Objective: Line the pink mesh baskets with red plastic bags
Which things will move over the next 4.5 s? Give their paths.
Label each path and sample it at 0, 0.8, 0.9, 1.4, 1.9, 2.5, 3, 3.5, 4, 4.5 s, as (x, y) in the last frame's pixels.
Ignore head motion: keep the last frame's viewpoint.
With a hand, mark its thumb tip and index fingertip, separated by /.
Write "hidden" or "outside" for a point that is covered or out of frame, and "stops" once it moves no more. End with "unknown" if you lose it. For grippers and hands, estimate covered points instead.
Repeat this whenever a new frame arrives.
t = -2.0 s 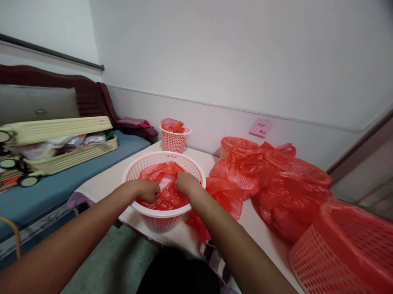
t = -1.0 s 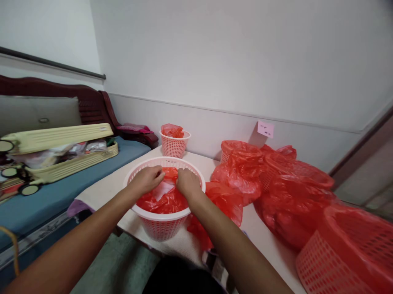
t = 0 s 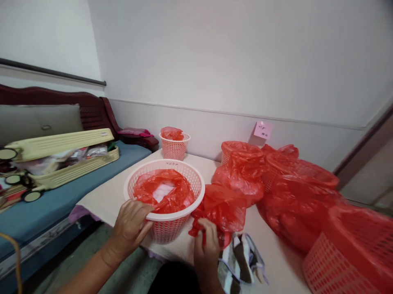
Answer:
large pale pink mesh basket: (165, 203) (166, 201) (166, 200) (164, 197) (163, 198) (155, 166) (155, 159) stops
red plastic liner bag with white patch: (164, 192) (164, 190) (164, 190) (164, 191) (164, 192) (154, 157) (154, 149) stops
left hand: (150, 217)/(154, 209) (153, 215)/(157, 208) (153, 215)/(158, 208) (152, 223)/(155, 209) (147, 221)/(147, 207) (149, 172)/(144, 169) (153, 160)/(148, 156) (151, 161)/(148, 152) (167, 218)/(168, 215) (166, 220)/(169, 218)
right hand: (202, 231)/(196, 222) (190, 240)/(182, 233) (190, 238)/(182, 232) (190, 234)/(182, 227) (188, 230)/(183, 228) (188, 232)/(185, 235) (188, 233)/(185, 230) (188, 232)/(185, 231) (188, 232)/(185, 235) (190, 238)/(184, 234)

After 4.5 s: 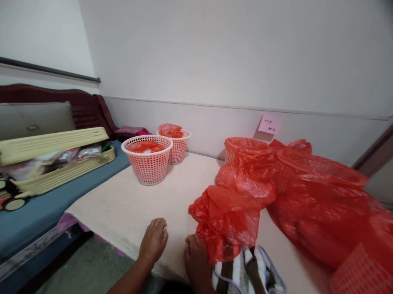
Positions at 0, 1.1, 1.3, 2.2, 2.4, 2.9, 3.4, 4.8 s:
brown, grey and white striped towel: (247, 272) (247, 272) (247, 272) (247, 272) (247, 272) (247, 272) (247, 272) (240, 285)
right hand: (193, 250)/(185, 246) (193, 250)/(186, 245) (193, 250)/(185, 245) (191, 253)/(185, 244) (191, 253)/(185, 244) (191, 253)/(184, 244) (193, 252)/(187, 241) (253, 264)/(257, 248)

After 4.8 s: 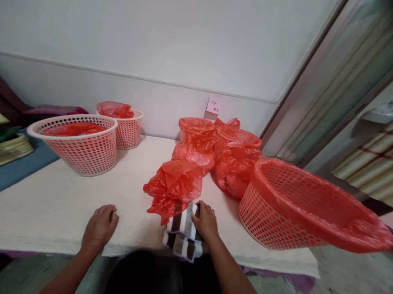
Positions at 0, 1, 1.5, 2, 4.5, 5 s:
crumpled red plastic bag: (174, 187) (174, 187) (169, 183) (167, 187) (150, 180) (147, 186)
brown, grey and white striped towel: (185, 231) (191, 226) (187, 219) (206, 205) (202, 205) (201, 205)
left hand: (116, 214)/(116, 211) (184, 212)/(187, 202) (179, 200)/(176, 195) (167, 192)/(167, 192) (150, 191)/(148, 184) (152, 201)/(154, 201)
right hand: (195, 214)/(199, 202) (199, 207)/(198, 207) (200, 203)/(198, 204) (223, 197)/(222, 197) (211, 192)/(210, 188) (209, 191)/(207, 192)

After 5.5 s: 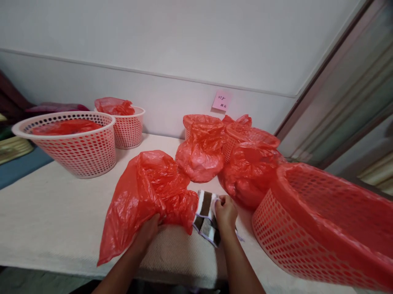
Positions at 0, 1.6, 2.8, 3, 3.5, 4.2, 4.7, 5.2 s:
brown, grey and white striped towel: (209, 216) (219, 217) stops
right hand: (222, 198)/(220, 197) (174, 216)/(171, 214) (173, 202)/(176, 194) (170, 206)/(174, 196) (170, 209)/(171, 199) (183, 203)/(183, 197) (182, 204)/(181, 197) (194, 201)/(192, 197)

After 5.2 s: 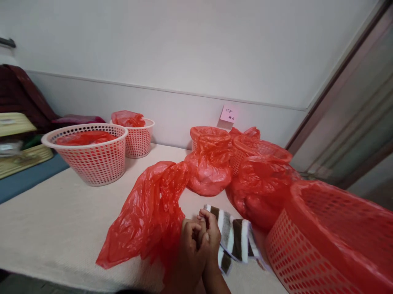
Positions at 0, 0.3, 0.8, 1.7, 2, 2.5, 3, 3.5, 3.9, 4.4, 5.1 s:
crumpled red plastic bag: (152, 214) (152, 215) (152, 213) (162, 211) (165, 209) (165, 202) stops
left hand: (203, 233)/(201, 233) (206, 232)/(204, 238) (203, 239)/(206, 242) (195, 243)/(197, 248) (174, 260)/(180, 258) (173, 227)/(170, 216) (166, 229)/(165, 233) (167, 232)/(167, 234) (167, 232)/(169, 237) stops
right hand: (201, 217)/(199, 213) (206, 217)/(202, 215) (208, 216)/(202, 216) (200, 216)/(197, 213) (198, 215)/(195, 211) (181, 220)/(176, 214) (176, 232)/(172, 230) (174, 232)/(171, 222) (172, 231)/(168, 234) stops

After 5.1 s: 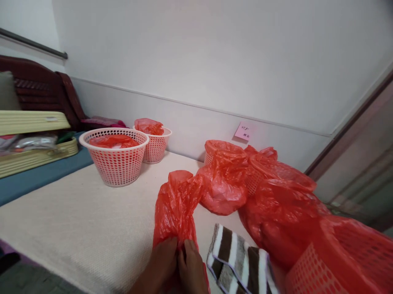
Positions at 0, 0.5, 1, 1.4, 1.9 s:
right hand: (182, 247)/(177, 251) (184, 250)/(179, 253) (185, 253)/(181, 254) (203, 258)/(196, 255) (202, 203)/(196, 194)

